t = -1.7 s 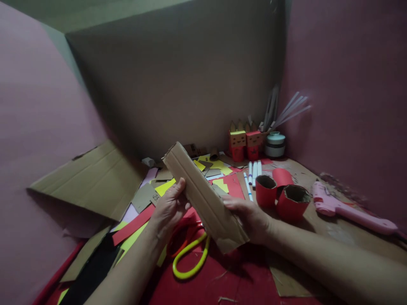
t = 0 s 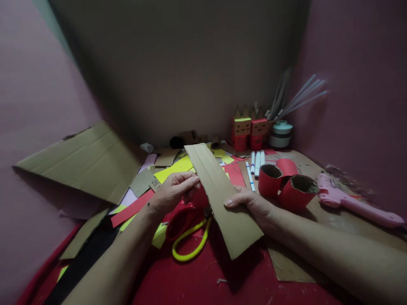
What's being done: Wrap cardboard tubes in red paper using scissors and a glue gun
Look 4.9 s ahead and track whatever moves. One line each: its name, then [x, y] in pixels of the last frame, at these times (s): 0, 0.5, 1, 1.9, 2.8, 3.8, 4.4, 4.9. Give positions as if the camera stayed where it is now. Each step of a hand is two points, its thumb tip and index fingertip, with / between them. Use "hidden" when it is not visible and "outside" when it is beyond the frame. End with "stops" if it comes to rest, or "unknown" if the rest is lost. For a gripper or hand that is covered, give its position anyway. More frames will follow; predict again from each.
brown cardboard strip: [220, 198] [220, 198] [225, 189] [222, 185] [219, 191] [213, 206] [219, 192] [229, 181]
left hand: [201, 178]/[197, 191] [202, 180]/[196, 191] [218, 202]/[214, 216] [212, 194]/[211, 199] [207, 175]/[209, 185] [174, 161]/[179, 166] [207, 201]/[208, 201] [194, 229]/[197, 219]
right hand: [227, 208]/[213, 187] [229, 206]/[214, 188] [227, 198]/[217, 187] [224, 202]/[219, 189] [222, 210]/[215, 192] [223, 224]/[210, 207] [222, 209]/[216, 193] [228, 186]/[226, 176]

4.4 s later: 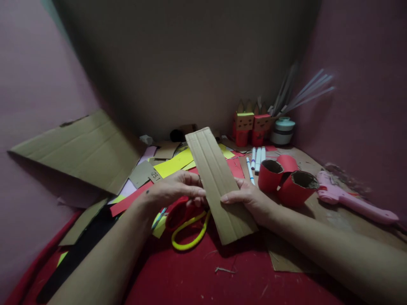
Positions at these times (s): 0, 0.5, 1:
brown cardboard strip: [219, 185] [230, 175] [228, 170]
scissors with red and yellow handles: [195, 217] [199, 218] [170, 231]
left hand: [207, 193]/[208, 194] [193, 220]/[195, 211] [175, 232]/[181, 205]
right hand: [222, 201]/[216, 186] [229, 180]/[227, 169] [225, 178]/[221, 178]

